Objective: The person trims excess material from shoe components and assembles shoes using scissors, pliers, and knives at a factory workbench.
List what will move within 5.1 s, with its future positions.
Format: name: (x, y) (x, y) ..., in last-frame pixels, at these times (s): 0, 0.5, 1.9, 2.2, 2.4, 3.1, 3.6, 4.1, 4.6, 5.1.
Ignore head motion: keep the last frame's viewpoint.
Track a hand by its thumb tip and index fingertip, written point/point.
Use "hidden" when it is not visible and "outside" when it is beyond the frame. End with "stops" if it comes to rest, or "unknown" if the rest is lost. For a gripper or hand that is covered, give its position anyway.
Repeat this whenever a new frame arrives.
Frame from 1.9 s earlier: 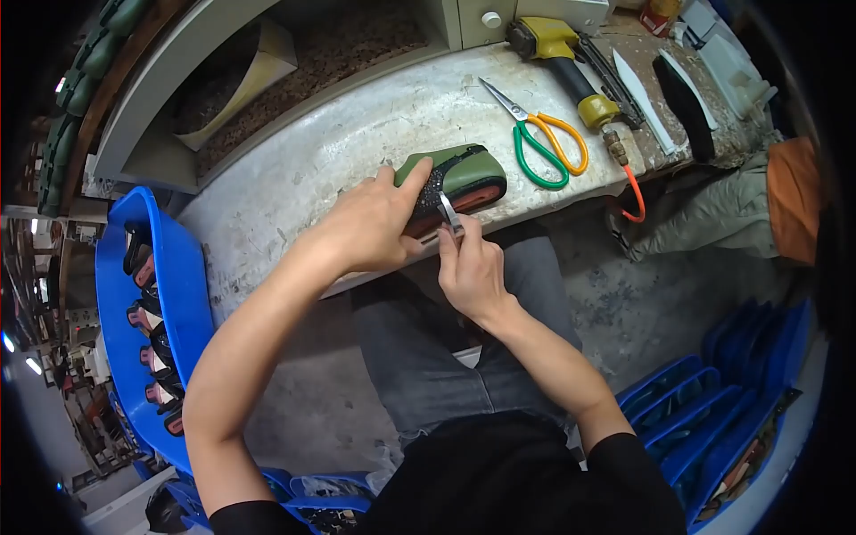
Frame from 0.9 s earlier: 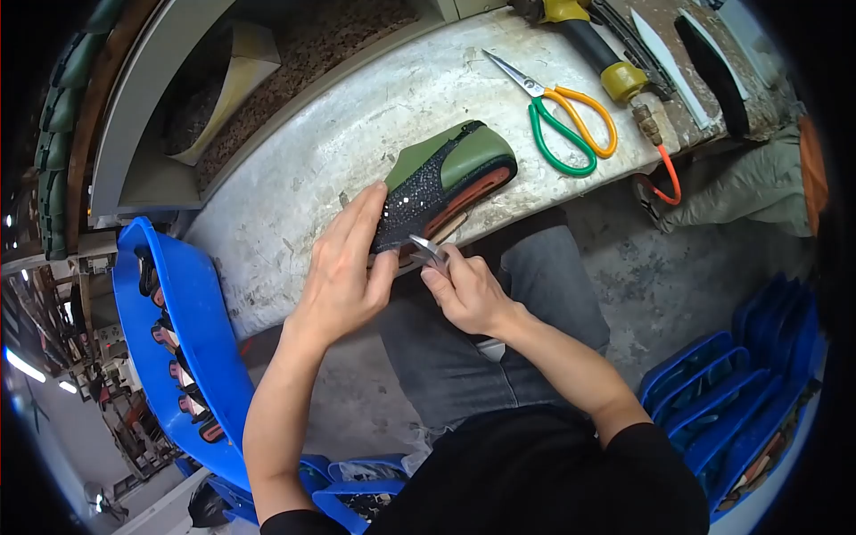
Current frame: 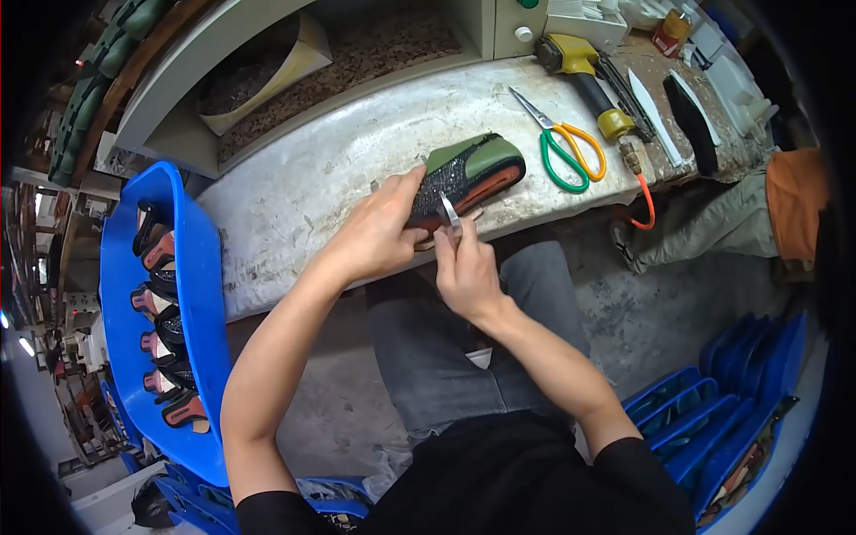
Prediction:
black sparkly shoe on green last: (448, 185) (434, 183) (441, 185) (441, 184) (441, 183) (417, 179) (416, 180) (415, 173) (423, 175) (421, 271)
metal lasting pliers: (452, 219) (455, 237) (457, 241) (457, 238) (489, 277) (438, 216) (461, 225) (429, 216) (475, 196) (557, 232)
left hand: (419, 236)/(417, 176) (406, 230)/(400, 193) (408, 226)/(405, 196) (415, 226)/(404, 195) (416, 228)/(400, 194) (399, 233)/(381, 188) (400, 238)/(385, 194) (395, 231)/(383, 190) (404, 223)/(388, 184) (352, 363)/(374, 290)
right hand: (451, 242)/(456, 233) (455, 268)/(462, 264) (458, 262)/(469, 251) (459, 265)/(469, 250) (477, 295)/(480, 288) (425, 241)/(411, 217) (433, 245)/(425, 220) (419, 242)/(406, 220) (455, 231)/(455, 211) (525, 225)/(530, 221)

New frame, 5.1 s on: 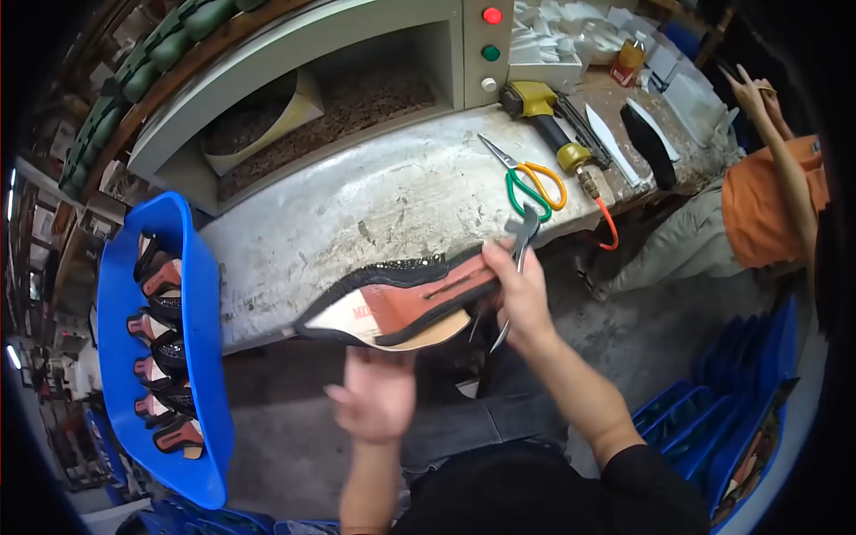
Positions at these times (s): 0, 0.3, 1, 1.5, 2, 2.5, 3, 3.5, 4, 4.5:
black sparkly shoe on green last: (401, 297) (393, 214) (425, 227) (412, 221) (407, 223) (421, 224) (436, 218) (436, 220) (437, 218) (450, 220)
metal lasting pliers: (519, 254) (531, 292) (449, 264) (440, 249) (444, 251) (444, 254) (464, 246) (473, 255) (443, 242) (488, 247)
left hand: (343, 371)/(361, 310) (406, 247)/(370, 197) (398, 257)/(408, 221) (393, 250)/(402, 218) (391, 254)/(403, 226) (392, 247)/(407, 213) (415, 237)/(418, 206) (416, 243)/(423, 201) (414, 249)/(429, 207) (447, 235)/(456, 202)
right hand: (489, 250)/(495, 248) (514, 295)/(513, 291) (453, 292)/(455, 284) (450, 273)/(449, 261) (451, 275)/(444, 256) (462, 271)/(454, 256) (479, 259)/(476, 245) (455, 274)/(455, 254) (451, 268)/(453, 254) (482, 266)/(482, 272)

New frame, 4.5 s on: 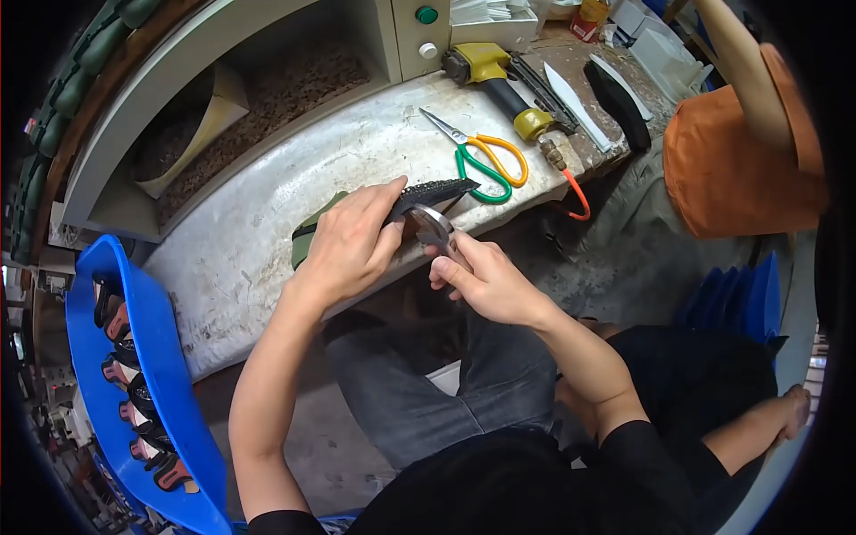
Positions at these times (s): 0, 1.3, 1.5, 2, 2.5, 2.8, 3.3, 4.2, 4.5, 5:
metal lasting pliers: (443, 237) (437, 235) (446, 235) (455, 243) (430, 214) (463, 230) (446, 252) (414, 252) (474, 276) (511, 221)
left hand: (393, 229)/(399, 189) (403, 212)/(402, 200) (410, 214)/(404, 201) (411, 219)/(400, 198) (407, 237)/(405, 201) (400, 233)/(400, 196) (394, 233)/(391, 199) (398, 211)/(396, 189) (397, 215)/(382, 185) (377, 221)/(350, 210)
right hand: (438, 260)/(439, 265) (443, 260)/(450, 251) (443, 265)/(449, 255) (447, 274)/(450, 265) (420, 238)/(423, 226) (447, 238)/(443, 234) (440, 256)/(424, 261) (409, 259)/(402, 265) (467, 289)/(460, 273) (490, 244)/(524, 179)

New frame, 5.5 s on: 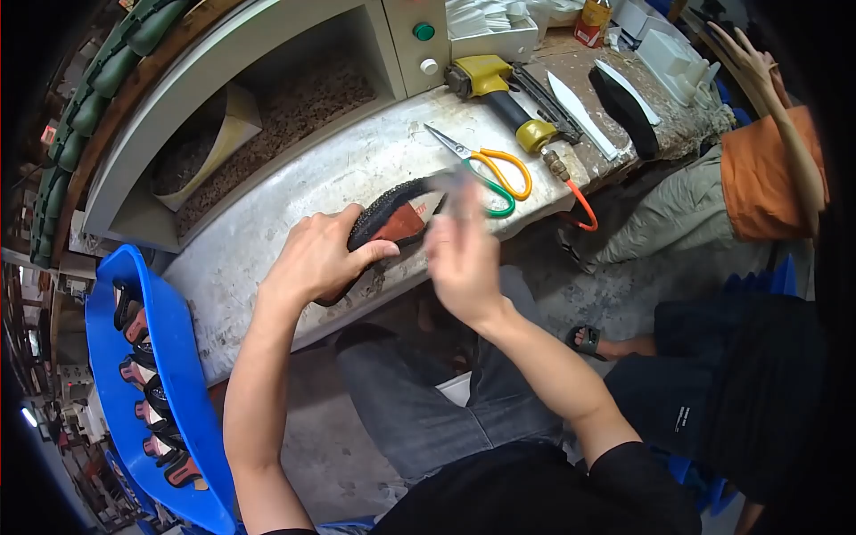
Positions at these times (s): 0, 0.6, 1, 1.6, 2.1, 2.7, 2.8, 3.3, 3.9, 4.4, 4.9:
black sparkly shoe on green last: (384, 225) (371, 225) (387, 236) (363, 389) (379, 418) (385, 417) (387, 413) (350, 455) (350, 498) (357, 507) (366, 509)
metal lasting pliers: (459, 201) (394, 209) (485, 214) (419, 187) stops
green and yellow handled scissors: (484, 167) (484, 167) (484, 167) (484, 167) (484, 167) (484, 167) (484, 167) (487, 160) (444, 437) (450, 462) (462, 463)
left hand: (387, 239)/(350, 240) (386, 263)/(345, 238) (399, 263)/(380, 212) (378, 441)/(365, 375) (407, 466)/(386, 403) (404, 468)/(389, 409) (407, 460)/(388, 403) (307, 488)/(345, 423) (289, 508)/(340, 490) (302, 504)/(350, 493) (308, 505)/(360, 506)
right hand: (453, 223)/(477, 170) (414, 243)/(417, 184) (467, 213)/(480, 171) (377, 330)/(356, 316) (384, 374)/(364, 351) (383, 404)/(359, 359) (385, 397)/(363, 350) (497, 172)/(495, 158) (473, 447)/(408, 421) (480, 444)/(427, 443) (483, 451)/(439, 449)

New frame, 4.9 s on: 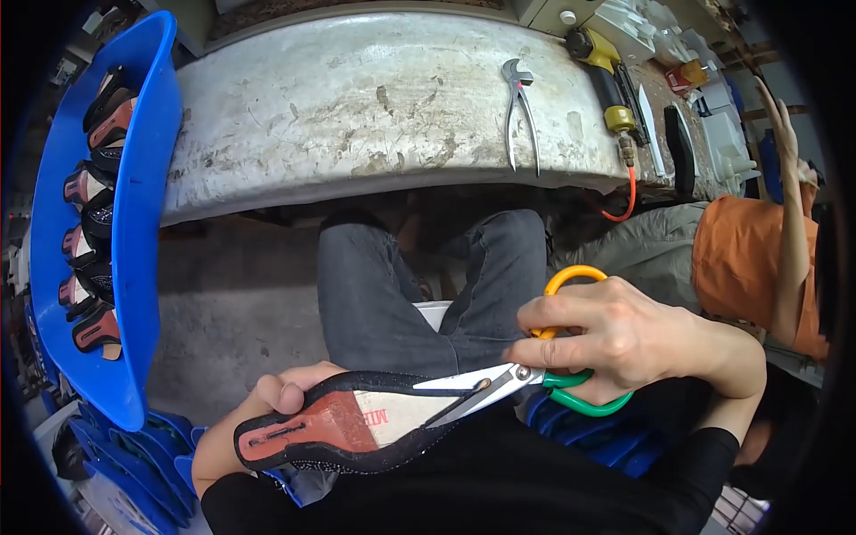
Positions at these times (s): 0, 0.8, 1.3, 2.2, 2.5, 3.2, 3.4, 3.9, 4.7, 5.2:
black sparkly shoe on green last: (358, 421) (379, 305) (370, 314) (373, 200) (386, 226) (391, 251) (384, 248) (382, 232) (382, 249) (378, 265)
green and yellow handled scissors: (532, 372) (532, 328) (532, 331) (498, 234) (553, 335) (606, 154) (570, 123) stops
left hand: (283, 404)/(345, 415) (376, 398)/(372, 282) (388, 394)/(360, 271) (371, 270)/(368, 179) (365, 323)/(376, 211) (384, 327)/(386, 224) (376, 319)/(376, 221) (378, 298)/(379, 212) (375, 318)/(377, 224) (375, 335)/(374, 240)
right hand: (551, 363)/(521, 348) (548, 325)/(528, 291) (559, 324)/(531, 301) (476, 266)/(474, 241) (557, 321)/(563, 312) (599, 174)/(607, 149) (576, 143)/(578, 133) (587, 89)/(586, 84) (565, 92)/(573, 102) (572, 86)/(582, 100)

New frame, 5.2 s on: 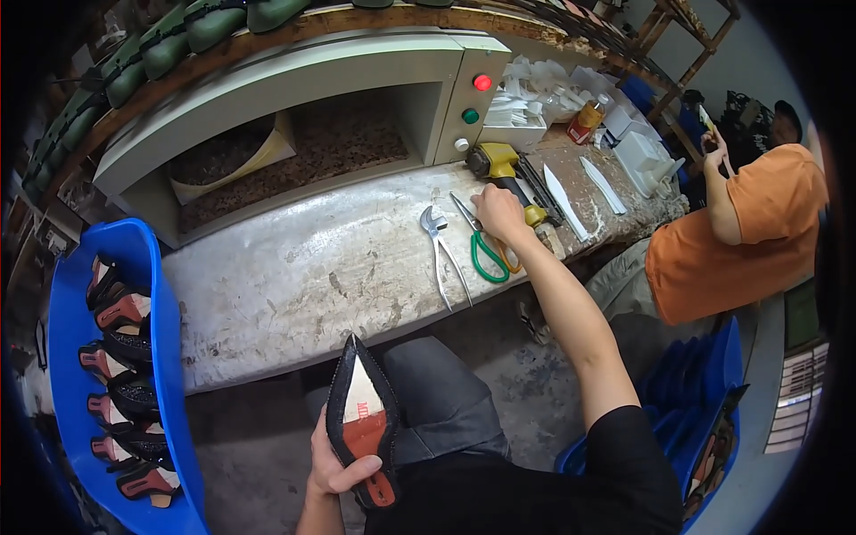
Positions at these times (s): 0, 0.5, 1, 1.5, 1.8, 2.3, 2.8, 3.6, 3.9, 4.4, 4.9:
black sparkly shoe on green last: (361, 416) (356, 412) (352, 403) (361, 408) (363, 406) (380, 403) (399, 426) (256, 379) (188, 287) (174, 278) (174, 278)
left hand: (374, 462)/(353, 399) (365, 460)/(348, 396) (361, 450)/(345, 390) (372, 454)/(354, 391) (375, 452)/(355, 388) (390, 456)/(369, 380) (408, 475)/(397, 405) (271, 437)/(249, 391) (214, 328)/(182, 305) (216, 356)/(187, 330) (85, 341)/(89, 360)
right hand: (478, 196)/(490, 204) (479, 204)/(483, 202) (465, 212)/(467, 203) (469, 207)/(474, 208) (465, 208)/(470, 210) (536, 317)/(531, 313) (418, 377)/(394, 360) (365, 280)/(359, 262) (353, 299)/(345, 294) (350, 300)/(341, 294) (351, 305)/(343, 301)

